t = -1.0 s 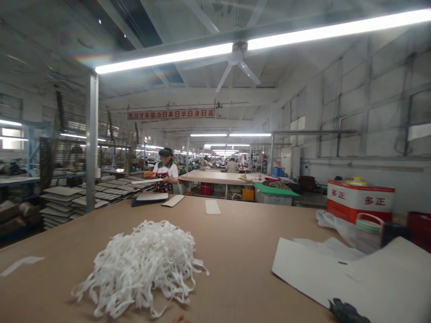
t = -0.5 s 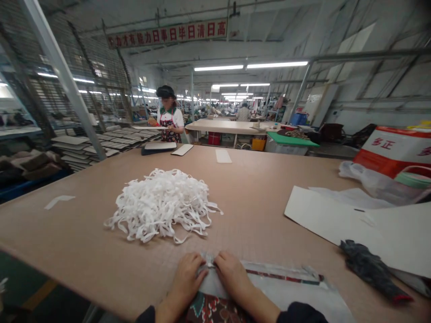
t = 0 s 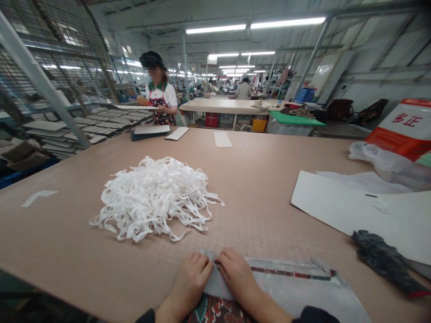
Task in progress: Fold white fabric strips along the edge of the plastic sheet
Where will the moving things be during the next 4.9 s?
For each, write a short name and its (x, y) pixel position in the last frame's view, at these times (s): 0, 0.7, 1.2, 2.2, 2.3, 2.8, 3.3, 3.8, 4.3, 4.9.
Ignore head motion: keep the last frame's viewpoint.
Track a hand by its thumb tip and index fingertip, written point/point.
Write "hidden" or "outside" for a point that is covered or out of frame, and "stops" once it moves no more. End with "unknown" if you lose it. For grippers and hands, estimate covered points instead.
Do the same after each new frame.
grey-backed patterned plastic sheet: (283, 290) (283, 288) (287, 290) (286, 287) (286, 287) (282, 286) (282, 285) (281, 286) (278, 286) (264, 289)
left hand: (211, 268)/(214, 265) (209, 271)/(216, 263) (207, 266)/(205, 253) (204, 259)/(207, 253) (207, 262)/(207, 250) (205, 266)/(202, 241) (206, 264)/(201, 243) (205, 263)/(201, 242) (206, 265)/(209, 265) (205, 270)/(214, 262)
right hand: (219, 264)/(217, 266) (224, 279)/(220, 272) (233, 274)/(228, 274) (219, 264)/(215, 257) (219, 264)/(214, 257) (218, 258)/(212, 250) (217, 259)/(210, 251) (218, 263)/(209, 248) (218, 256)/(210, 262) (213, 253)/(209, 259)

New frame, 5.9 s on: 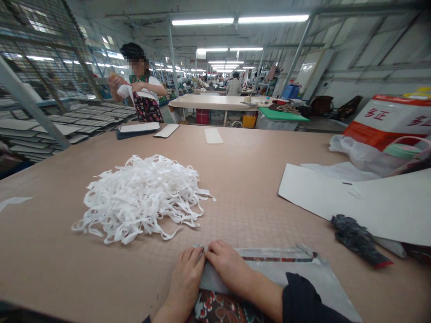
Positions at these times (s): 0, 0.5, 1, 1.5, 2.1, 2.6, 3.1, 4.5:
grey-backed patterned plastic sheet: (269, 272) (253, 275) (247, 272) (250, 273) (253, 272) (266, 294) hidden hidden
grey-backed patterned plastic sheet: hidden hidden hidden hidden hidden (256, 262) (251, 277) (245, 262)
left hand: (196, 263)/(206, 255) (195, 263)/(212, 256) (199, 262)/(212, 257) (198, 262)/(211, 257) (195, 259)/(210, 255) (212, 272)/(216, 268) unknown
right hand: (209, 262)/(205, 261) (272, 273)/(264, 262) (259, 274)/(252, 266) (262, 274)/(255, 266) (265, 258)/(263, 254) (285, 289)/(276, 289) (276, 279)/(267, 276) (211, 247)/(203, 248)

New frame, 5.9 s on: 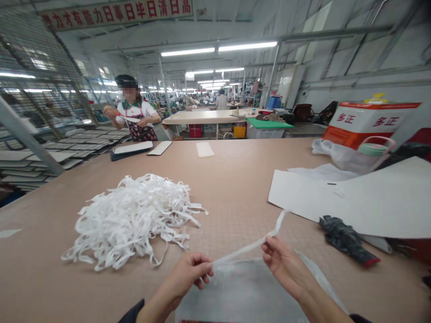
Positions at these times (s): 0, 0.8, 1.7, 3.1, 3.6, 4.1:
white fabric strip: (251, 247) (243, 272) (243, 271) (251, 263) (236, 266) (239, 265)
left hand: (215, 265)/(213, 268) (195, 276)/(196, 281) (194, 278)/(199, 277) (236, 273)/(247, 270) (257, 272)/(264, 270) (259, 276)/(267, 268)
right hand: (265, 237)/(269, 239) (270, 267)/(271, 266) (268, 269)/(268, 272) (287, 263)/(286, 264) (288, 264)/(287, 265) (299, 252)/(296, 244)

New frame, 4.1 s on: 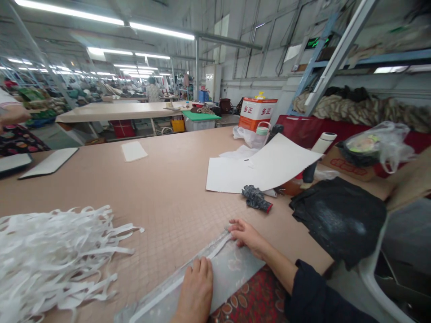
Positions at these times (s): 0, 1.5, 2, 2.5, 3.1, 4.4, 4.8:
grey-backed patterned plastic sheet: (215, 274) (215, 274) (215, 274) (215, 274) (234, 261) stops
white fabric strip: (183, 278) (187, 270) (194, 268) (203, 261) hidden hidden hidden
left hand: (204, 276)/(210, 262) (203, 275)/(210, 263) (179, 295)/(192, 279) (180, 280)/(187, 281) (236, 231)/(233, 234) (232, 239)/(236, 231) (233, 239)/(237, 230)
right hand: (231, 232)/(229, 225) (242, 231)/(236, 229) (227, 261)/(219, 259) (246, 236)/(243, 237) (242, 232)/(239, 222) (240, 226)/(238, 228) (241, 227)/(237, 227)

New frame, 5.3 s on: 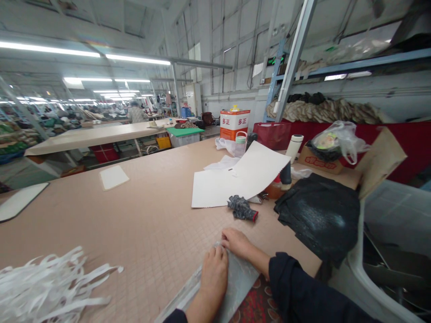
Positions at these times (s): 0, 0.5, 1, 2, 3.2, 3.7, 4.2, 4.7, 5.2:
grey-backed patterned plastic sheet: (229, 285) (225, 299) outside outside outside outside outside outside outside
left hand: (222, 261)/(226, 250) (217, 265)/(223, 260) (179, 317)/(189, 310) outside outside outside outside outside outside
right hand: (225, 242)/(224, 242) (227, 255)/(220, 257) (229, 267)/(220, 267) outside (205, 313)/(196, 309) outside outside outside outside

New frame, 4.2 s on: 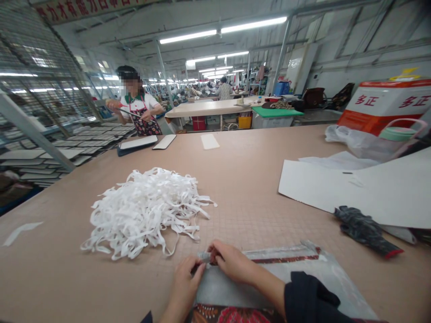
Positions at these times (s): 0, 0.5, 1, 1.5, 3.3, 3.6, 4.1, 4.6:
grey-backed patterned plastic sheet: (276, 274) (268, 278) (261, 282) (274, 275) hidden hidden hidden hidden
left hand: (204, 264)/(204, 269) (203, 267)/(208, 266) (203, 273)/(211, 263) (201, 272)/(210, 267) (234, 295)/(239, 297) (239, 273)/(243, 263) (225, 272)/(223, 278) unknown
right hand: (219, 259)/(209, 255) (209, 256)/(206, 261) (208, 254)/(204, 254) (209, 267)/(209, 266) (268, 260)/(265, 262) (270, 274)/(265, 272) (290, 272)/(283, 267) (214, 252)/(208, 253)

